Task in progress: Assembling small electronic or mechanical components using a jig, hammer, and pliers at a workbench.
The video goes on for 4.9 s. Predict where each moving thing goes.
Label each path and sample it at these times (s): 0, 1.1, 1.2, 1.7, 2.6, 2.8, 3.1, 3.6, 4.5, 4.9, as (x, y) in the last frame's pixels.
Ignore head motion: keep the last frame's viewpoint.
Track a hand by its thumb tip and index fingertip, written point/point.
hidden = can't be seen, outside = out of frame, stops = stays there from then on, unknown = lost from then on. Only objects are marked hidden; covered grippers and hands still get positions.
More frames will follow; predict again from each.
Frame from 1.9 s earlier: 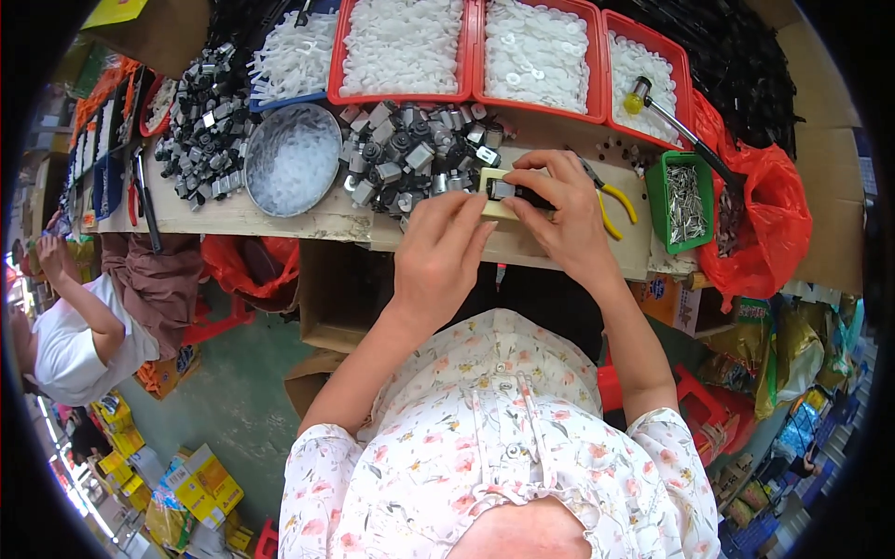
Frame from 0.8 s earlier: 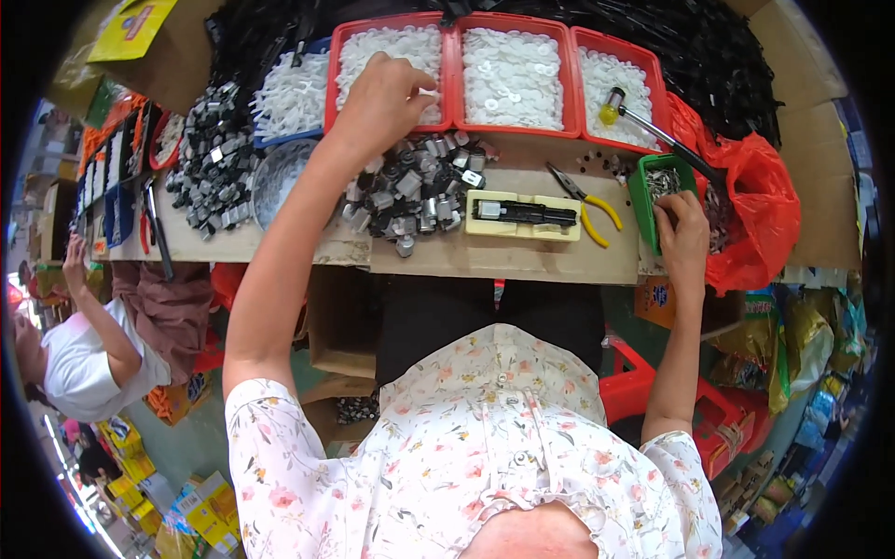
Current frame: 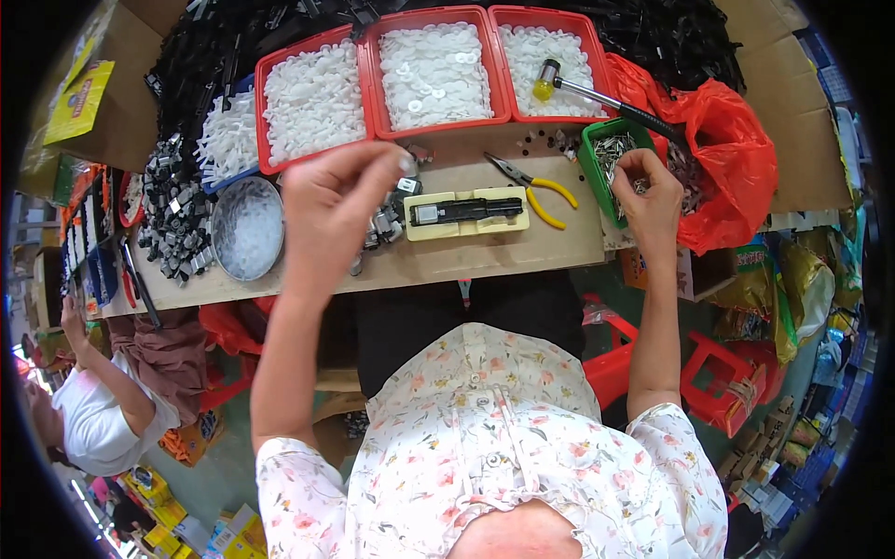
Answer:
small white plastic gear: (407, 165) hidden hidden (462, 211) (470, 226) (464, 220) (455, 212) stops
left hand: (394, 159)/(400, 155) (457, 211)/(454, 199) (457, 211)/(454, 201) (449, 212)/(445, 201) (470, 240)/(463, 211) (461, 237)/(447, 208) (449, 241)/(443, 218) (451, 243)/(449, 219) (455, 239)/(449, 217) (465, 167)/(457, 161)
right hand: (619, 173)/(621, 165) (485, 225)/(484, 215) (484, 226)/(483, 217) (477, 227)/(472, 216) (480, 224)/(481, 216) (476, 219)/(475, 209) (466, 210)/(467, 200) (469, 211)/(465, 201) (487, 202)/(485, 188) (623, 173)/(625, 159)

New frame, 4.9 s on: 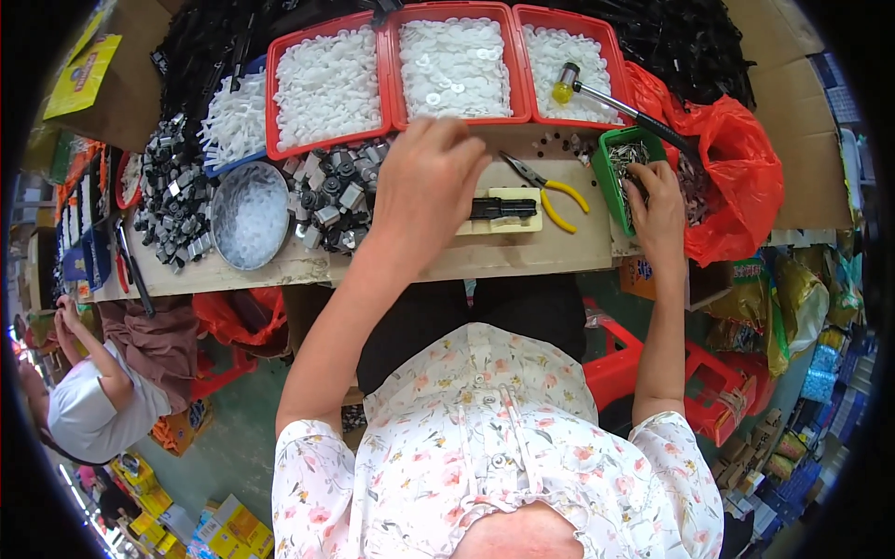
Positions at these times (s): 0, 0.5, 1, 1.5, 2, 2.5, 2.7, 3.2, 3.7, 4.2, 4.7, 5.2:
small white plastic gear: hidden hidden (513, 142) (507, 161) (520, 166) (508, 191) (503, 186) (464, 208) (466, 208) (466, 209) hidden hidden
thin metal axle pin: hidden hidden hidden hidden (525, 172) (521, 188) (519, 195) (472, 212) hidden hidden hidden hidden
left hand: (482, 165)/(474, 159) (482, 93)/(479, 85) (511, 135)/(509, 135) (501, 163)/(497, 153) (509, 172)/(507, 159) (499, 190)/(499, 181) (492, 187)/(493, 183) (462, 231)/(454, 216) (466, 246)/(472, 221) (465, 241)/(470, 219) (494, 198)/(490, 181) (535, 92)/(540, 93)
right hand: (633, 181)/(636, 167) (627, 169)/(630, 161) (590, 177)/(595, 174) (526, 183)/(533, 176) (532, 184)/(540, 177) (521, 191)/(526, 184) (515, 199)/(525, 188) (488, 212)/(491, 204) (489, 212)/(491, 202) (492, 216)/(489, 202) (639, 177)/(643, 168) (631, 166)/(633, 158)

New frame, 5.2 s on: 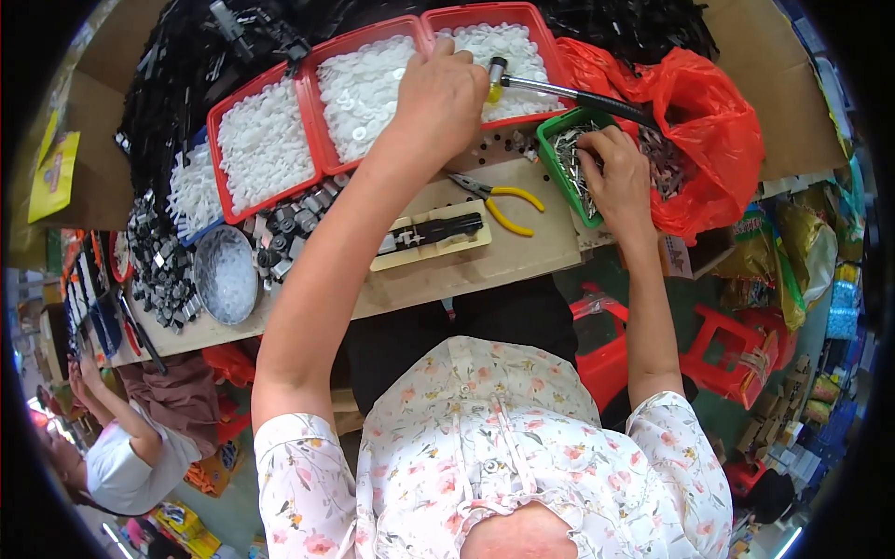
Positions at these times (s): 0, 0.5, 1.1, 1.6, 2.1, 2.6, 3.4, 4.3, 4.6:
small white plastic gear: hidden hidden (469, 152) (495, 190) (481, 201) (478, 210) (440, 223) (429, 230) (422, 234)
left hand: (466, 98)/(472, 97) (472, 103)/(473, 100) (460, 139)/(469, 142) (488, 177)/(492, 179) (474, 185)/(480, 189) (470, 193)/(477, 182) (452, 242)/(440, 203) (429, 264)/(429, 242) (427, 264)/(430, 242)
right hand: (588, 151)/(589, 142) (584, 153)/(588, 147) (582, 146)/(582, 139) (510, 193)/(514, 183) (496, 199)/(500, 189) (486, 202)/(487, 191) (462, 229)/(456, 219) (448, 229)/(442, 218) (451, 234)/(434, 219)

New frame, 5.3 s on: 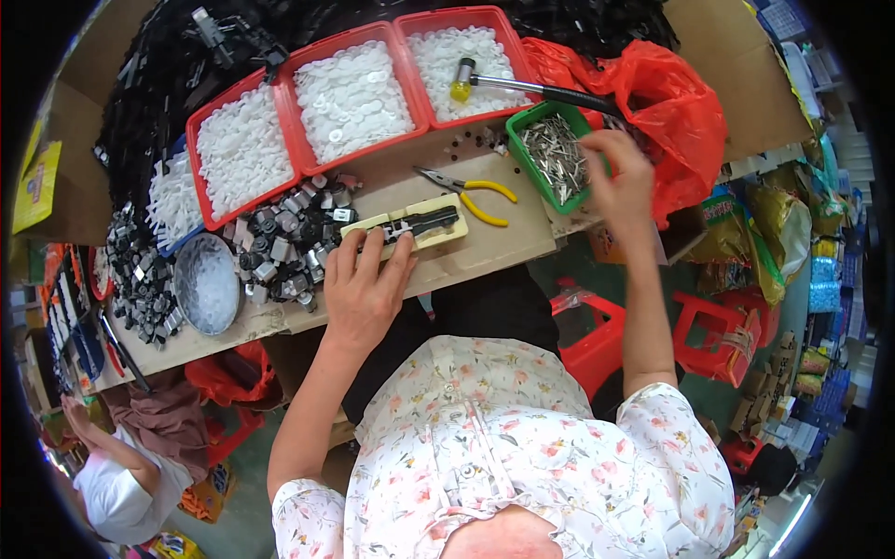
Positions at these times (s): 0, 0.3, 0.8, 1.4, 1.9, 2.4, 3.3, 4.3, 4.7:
white plastic rack with metal spring: hidden hidden hidden hidden hidden hidden (384, 265) (424, 241) (446, 217)
left hand: (406, 260)/(406, 234) (416, 263)/(418, 233) (204, 214)/(205, 195) (178, 170)/(175, 166) (193, 272)/(191, 256) (216, 274)/(214, 261) (351, 276)/(347, 265) (392, 261)/(389, 242) (400, 244)/(394, 220)
right hand: (589, 154)/(585, 142) (643, 157)/(646, 142) (645, 140)/(649, 130) (639, 153)/(637, 146) (622, 154)/(617, 141) (609, 159)/(605, 138) (412, 266)/(403, 249) (446, 262)/(435, 227) (477, 235)/(466, 203)

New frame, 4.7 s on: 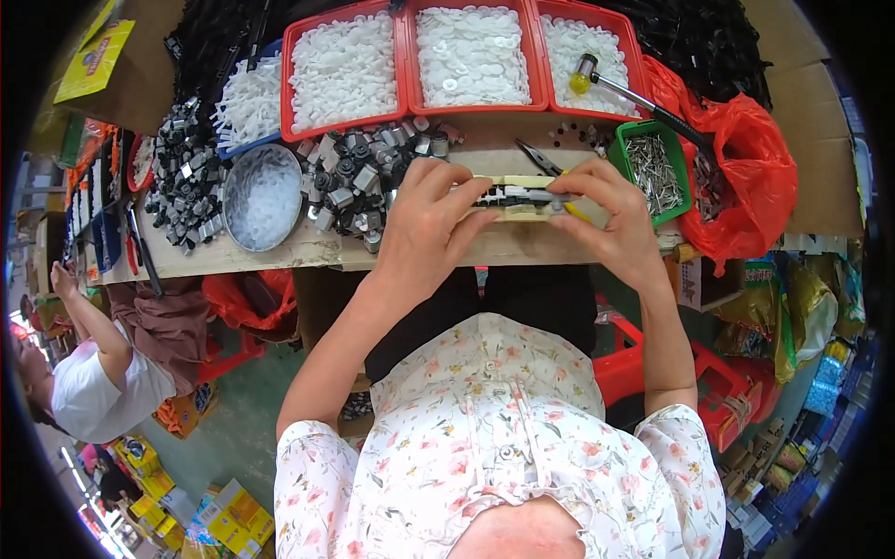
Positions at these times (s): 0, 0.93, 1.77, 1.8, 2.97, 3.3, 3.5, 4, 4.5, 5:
white plastic rack with metal spring: (534, 197) (526, 195) (564, 192) (567, 188) (564, 150) stops
left hand: (482, 211)/(483, 185) (500, 203)/(505, 185) (496, 206)/(501, 177) (496, 205)/(502, 177) (478, 211)/(486, 195) (480, 211)/(488, 196) (478, 212)/(484, 193) (485, 207)/(487, 193) (478, 207)/(479, 191) (474, 221)/(486, 201)
right hand: (558, 223)/(556, 189) (539, 220)/(541, 187) (564, 211)/(567, 184) (569, 210)/(573, 182) (511, 201)/(513, 189) (517, 200)/(513, 188) (524, 194)/(522, 183) (523, 203)/(526, 188) (520, 203)/(521, 188) (511, 204)/(512, 192)

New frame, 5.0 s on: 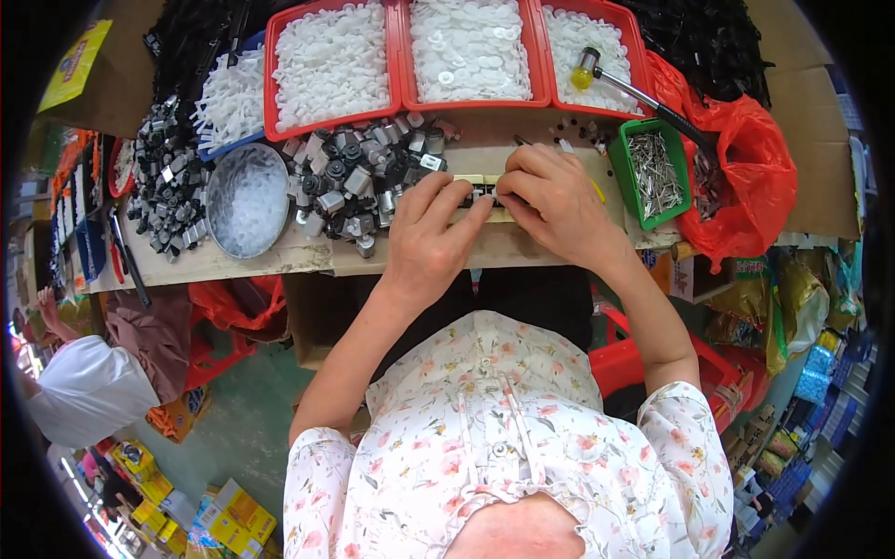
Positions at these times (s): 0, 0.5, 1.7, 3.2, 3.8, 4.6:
white plastic rack with metal spring: (565, 144) (565, 144) (565, 144) (521, 195) (526, 194) (536, 198)
left hand: (470, 221)/(484, 201) (480, 226)/(489, 205) (483, 222)/(491, 203) (488, 203)/(489, 181) (499, 200)/(502, 187) (500, 200)/(502, 182)
right hand: (509, 203)/(511, 191) (509, 201)/(509, 189) (578, 180)/(580, 160) (537, 215)/(534, 184) (540, 209)/(541, 187) outside

